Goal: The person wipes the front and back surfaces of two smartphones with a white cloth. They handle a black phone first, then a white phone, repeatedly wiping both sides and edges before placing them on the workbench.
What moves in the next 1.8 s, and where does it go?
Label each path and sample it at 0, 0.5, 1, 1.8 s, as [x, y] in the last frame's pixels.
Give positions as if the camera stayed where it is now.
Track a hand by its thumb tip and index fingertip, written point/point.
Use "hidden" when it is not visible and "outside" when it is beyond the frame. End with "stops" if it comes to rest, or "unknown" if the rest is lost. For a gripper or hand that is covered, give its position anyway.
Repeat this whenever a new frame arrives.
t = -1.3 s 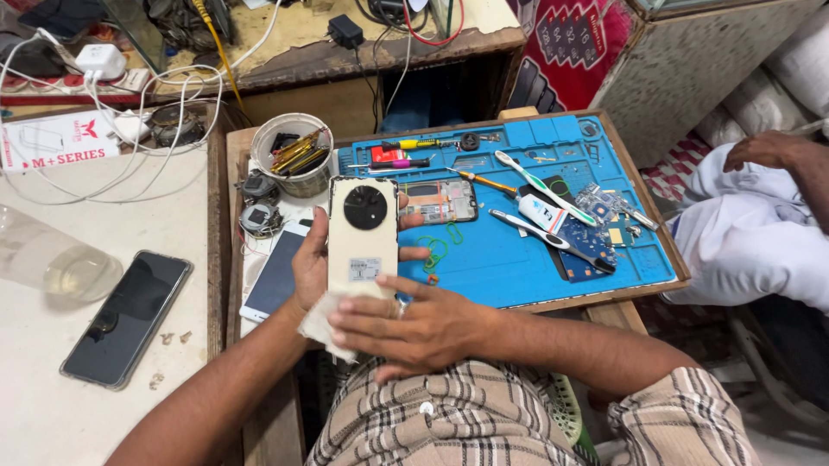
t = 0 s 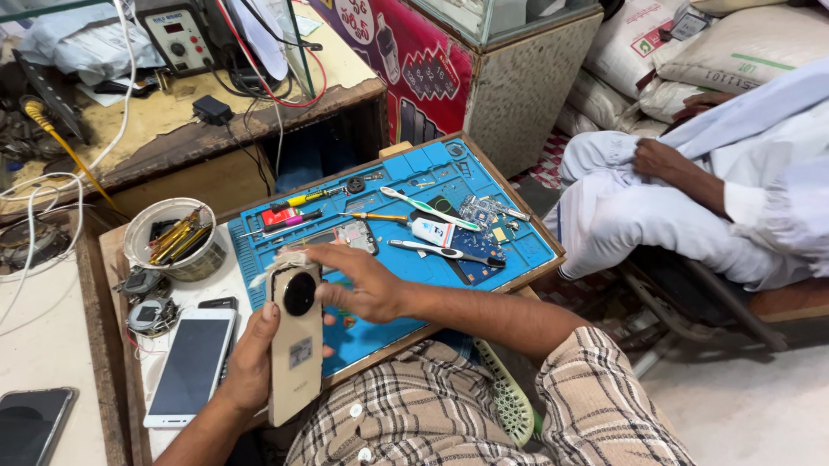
cream-white smartphone with round black camera: [295, 337] [276, 324] [241, 319] [290, 337]
white cloth: [285, 260] [269, 270] [254, 385] [247, 271]
left hand: [268, 303]/[320, 301] [224, 295]/[280, 279] [169, 299]/[242, 267] [235, 302]/[273, 274]
right hand: [322, 293]/[294, 252] [307, 307]/[280, 274] [309, 416]/[263, 374] [309, 394]/[267, 280]

